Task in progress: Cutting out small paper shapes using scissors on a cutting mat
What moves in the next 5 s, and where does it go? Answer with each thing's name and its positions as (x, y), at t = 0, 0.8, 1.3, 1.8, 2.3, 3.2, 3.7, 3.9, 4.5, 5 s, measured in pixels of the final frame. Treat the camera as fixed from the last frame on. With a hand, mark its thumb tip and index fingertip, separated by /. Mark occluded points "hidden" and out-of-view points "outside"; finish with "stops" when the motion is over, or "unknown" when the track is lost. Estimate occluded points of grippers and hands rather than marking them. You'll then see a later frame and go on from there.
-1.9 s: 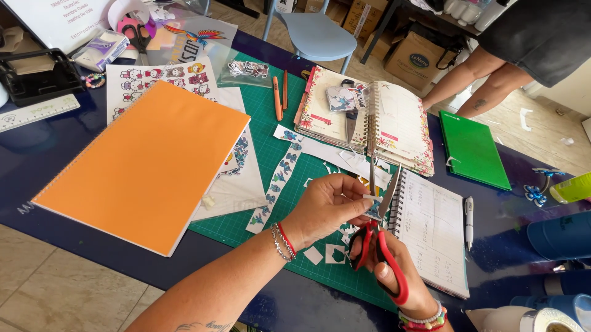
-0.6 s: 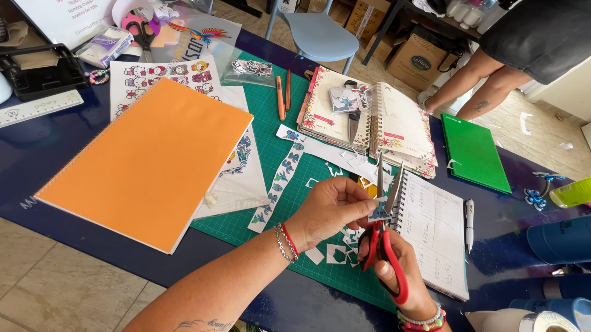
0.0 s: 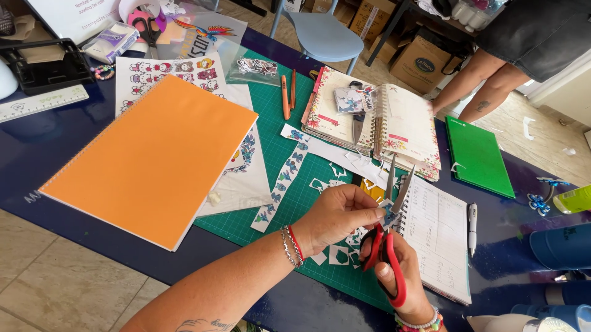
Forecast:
small blue cartoon paper cutout: (388, 214) (389, 214) (389, 213) (384, 209) (377, 207) (378, 207) (376, 205) (374, 201) stops
left hand: (383, 214)/(377, 212) (386, 220)/(378, 219) (381, 212)/(379, 213) (376, 202)/(373, 206) (372, 197)/(370, 198) (378, 208)/(362, 215) (377, 204)/(374, 208) (376, 200)/(371, 205) (376, 203)/(364, 212) (375, 198)/(367, 206)
right hand: (379, 263)/(364, 247) (374, 261)/(364, 246) (378, 262)/(366, 235) (379, 262)/(364, 229) stops

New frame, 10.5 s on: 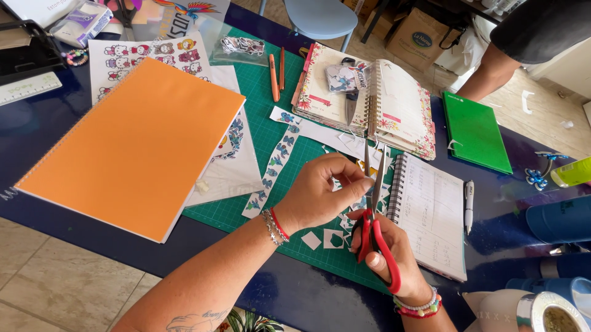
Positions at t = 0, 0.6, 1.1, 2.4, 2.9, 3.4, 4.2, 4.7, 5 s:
red-handled scissors: (369, 216) (372, 215) (377, 214) (380, 216) (377, 215) (376, 215) (379, 210) stops
small blue cartoon paper cutout: (369, 184) (371, 184) (374, 188) (374, 187) (370, 183) (378, 192) stops
left hand: (369, 183)/(363, 187) (372, 189)/(361, 194) (372, 190)/(362, 195) (374, 186)/(372, 183) (370, 185)/(370, 181) (374, 195)/(372, 192) (380, 192)/(374, 188) stops
right hand: (370, 255)/(348, 216) (374, 256)/(350, 214) (377, 253)/(353, 212) (384, 247)/(353, 215) (383, 250)/(351, 217) (380, 256)/(349, 213) (380, 249)/(357, 215) (376, 243)/(357, 213) (375, 244)/(358, 212)

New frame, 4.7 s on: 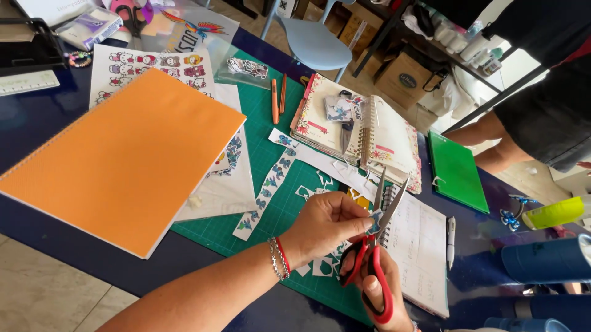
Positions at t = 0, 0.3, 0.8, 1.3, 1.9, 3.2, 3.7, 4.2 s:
small blue cartoon paper cutout: (374, 222) (373, 223) (373, 222) (370, 232) (371, 232) stops
right hand: (370, 277)/(349, 244) (368, 278)/(349, 243) (367, 280)/(351, 240) (366, 282)/(348, 261) (367, 284)/(350, 253) stops

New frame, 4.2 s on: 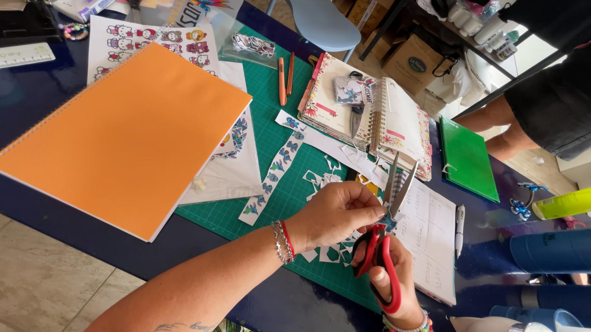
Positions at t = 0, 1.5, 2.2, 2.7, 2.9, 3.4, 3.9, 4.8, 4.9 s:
small blue cartoon paper cutout: (388, 219) (379, 212) (374, 187) (372, 187) (373, 191) stops
left hand: (382, 212)/(380, 213) (377, 203)/(372, 207) (372, 191)/(374, 183) (370, 190)/(371, 182) (372, 193)/(371, 184) (374, 200)/(373, 191) stops
right hand: (376, 268)/(359, 241) (376, 263)/(359, 231) (370, 255)/(357, 222) (373, 265)/(351, 222) (373, 268)/(349, 223) (372, 267)/(351, 222) (373, 266)/(353, 221) (375, 267)/(354, 229) (374, 266)/(354, 229)

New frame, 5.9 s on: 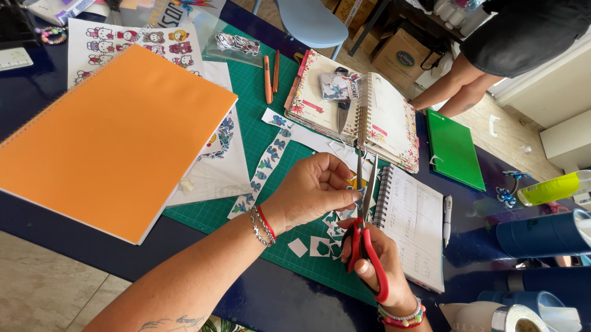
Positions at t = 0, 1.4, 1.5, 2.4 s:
small blue cartoon paper cutout: (359, 194) (359, 204) stops
left hand: (358, 197)/(351, 182) (358, 206)/(349, 190) stops

